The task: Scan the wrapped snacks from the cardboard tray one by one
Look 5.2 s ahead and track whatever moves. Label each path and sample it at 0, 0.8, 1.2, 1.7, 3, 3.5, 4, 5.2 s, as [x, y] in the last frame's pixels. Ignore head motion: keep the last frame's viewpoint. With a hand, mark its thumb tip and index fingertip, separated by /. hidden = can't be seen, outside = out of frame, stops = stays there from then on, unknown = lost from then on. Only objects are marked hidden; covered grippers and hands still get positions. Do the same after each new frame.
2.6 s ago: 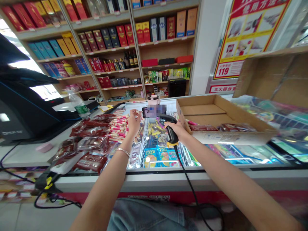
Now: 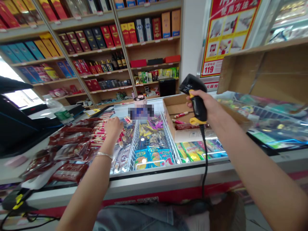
black and yellow barcode scanner: [196, 98] [157, 131] [157, 128] [157, 130] [161, 128] [255, 99] hidden [152, 130]
pink and cream wrapped snack stick: hidden hidden [111, 114] [129, 118] [130, 116] [171, 109] [179, 115] [179, 115]
left hand: [121, 122]/[120, 122] [124, 126]/[125, 127] [120, 117]/[118, 116] [128, 115]/[127, 115] [126, 115]/[126, 113] [167, 111]/[164, 112] [131, 114]/[132, 116] [118, 116]/[121, 117]
right hand: [192, 93]/[190, 95] [151, 127]/[152, 126] [152, 124]/[154, 124] [151, 125]/[153, 124] [148, 126]/[151, 119] [248, 96]/[245, 100] unknown

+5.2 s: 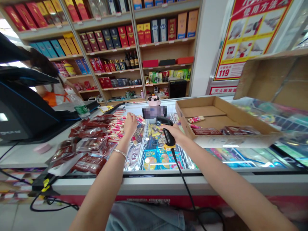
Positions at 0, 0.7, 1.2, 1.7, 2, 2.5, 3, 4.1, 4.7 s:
black and yellow barcode scanner: [167, 131] [164, 134] [181, 117] [245, 114] [291, 112] [168, 121] [170, 127] [174, 121] [169, 131]
pink and cream wrapped snack stick: [137, 118] [138, 118] [140, 117] [196, 112] [199, 123] [199, 123] [199, 123] hidden hidden
left hand: [134, 114]/[135, 115] [137, 113]/[135, 114] [139, 112]/[138, 111] [190, 113]/[188, 112] [171, 110]/[169, 108] [131, 121]/[128, 119] [132, 122]/[129, 122] [132, 113]/[131, 111] [129, 110]/[131, 111]
right hand: [161, 127]/[162, 126] [157, 130]/[158, 129] [172, 112]/[175, 108] unknown

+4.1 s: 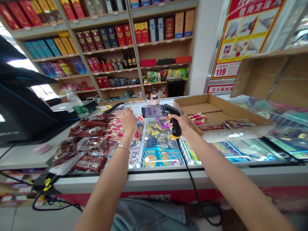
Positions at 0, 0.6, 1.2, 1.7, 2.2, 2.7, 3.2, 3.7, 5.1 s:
black and yellow barcode scanner: [174, 119] [168, 129] [194, 100] [260, 108] [218, 98] [170, 128] [173, 126] [173, 128] [171, 126]
pink and cream wrapped snack stick: [126, 110] [130, 111] [137, 108] [186, 108] hidden hidden hidden hidden hidden
pink and cream wrapped snack stick: hidden hidden hidden hidden hidden [141, 118] [139, 118] [134, 115] [140, 113]
left hand: [131, 111]/[130, 110] [129, 109]/[131, 110] [137, 108]/[134, 107] [187, 108]/[183, 107] [136, 114]/[137, 113] [138, 123]/[143, 121] [135, 121]/[134, 120] [132, 112]/[132, 112] [141, 111]/[137, 114]
right hand: [168, 116]/[168, 119] [161, 126]/[164, 128] [186, 97]/[188, 100] [252, 101]/[254, 102] [211, 94]/[213, 97] [163, 125]/[166, 127] [168, 123]/[170, 125] [167, 124]/[169, 126] [165, 121]/[167, 123]

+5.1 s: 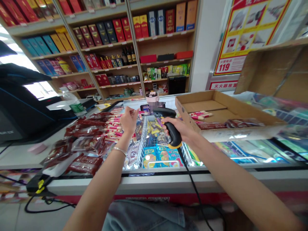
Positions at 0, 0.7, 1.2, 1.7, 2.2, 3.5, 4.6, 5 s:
black and yellow barcode scanner: [170, 126] [292, 104] [254, 91] [163, 123] [170, 121] [168, 124] [166, 126] [164, 129]
pink and cream wrapped snack stick: [138, 112] [195, 109] hidden hidden hidden hidden hidden hidden
left hand: [138, 109]/[134, 112] [190, 110]/[186, 111] [136, 113]/[133, 116] [137, 129]/[136, 127] [138, 115]/[138, 115] [134, 110]/[134, 111] [132, 108]/[131, 105] [133, 109]/[134, 107]
right hand: [163, 120]/[166, 123] [279, 100]/[282, 104] [242, 86]/[241, 93] [157, 118]/[159, 120] [166, 117]/[167, 119] [163, 120]/[164, 123] [160, 122]/[162, 124] [157, 125]/[159, 127]

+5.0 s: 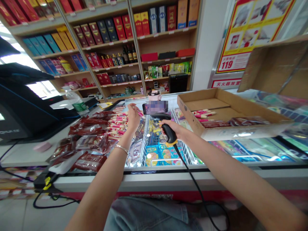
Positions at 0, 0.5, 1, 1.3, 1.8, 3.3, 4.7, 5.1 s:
black and yellow barcode scanner: [167, 128] [166, 128] [167, 126] [167, 126] [166, 128] [169, 122] hidden [172, 118]
left hand: [135, 107]/[136, 106] [136, 107]/[138, 104] [137, 108]/[139, 104] [139, 109]/[141, 104] [139, 110]/[142, 104] [137, 107]/[139, 101] [143, 116]/[142, 114] [147, 118]/[143, 120]
right hand: [160, 124]/[162, 125] [160, 124]/[162, 126] [161, 123]/[162, 125] [161, 123]/[162, 125] [160, 124]/[162, 126] [162, 118]/[165, 119] unknown

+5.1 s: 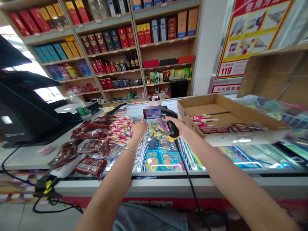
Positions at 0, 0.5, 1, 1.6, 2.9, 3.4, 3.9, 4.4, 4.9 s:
black and yellow barcode scanner: [171, 123] [171, 125] [171, 127] [170, 130] [252, 100] [305, 111] [185, 113] [170, 132] [168, 135]
pink and cream wrapped snack stick: hidden [130, 120] [134, 111] [140, 114] [156, 107] [181, 115] hidden hidden hidden
left hand: [147, 122]/[144, 124] [141, 123]/[138, 122] [137, 111]/[136, 111] [137, 109]/[138, 107] [151, 112]/[153, 107] [181, 114]/[180, 113] [137, 128]/[133, 126] [141, 116]/[141, 116] [144, 115]/[143, 113]
right hand: [165, 119]/[167, 121] [167, 121]/[168, 122] [165, 123]/[166, 125] [164, 126]/[165, 128] [233, 97]/[235, 97] [295, 108]/[291, 109] [179, 106]/[178, 108] [164, 127]/[165, 127] [162, 130]/[163, 130]

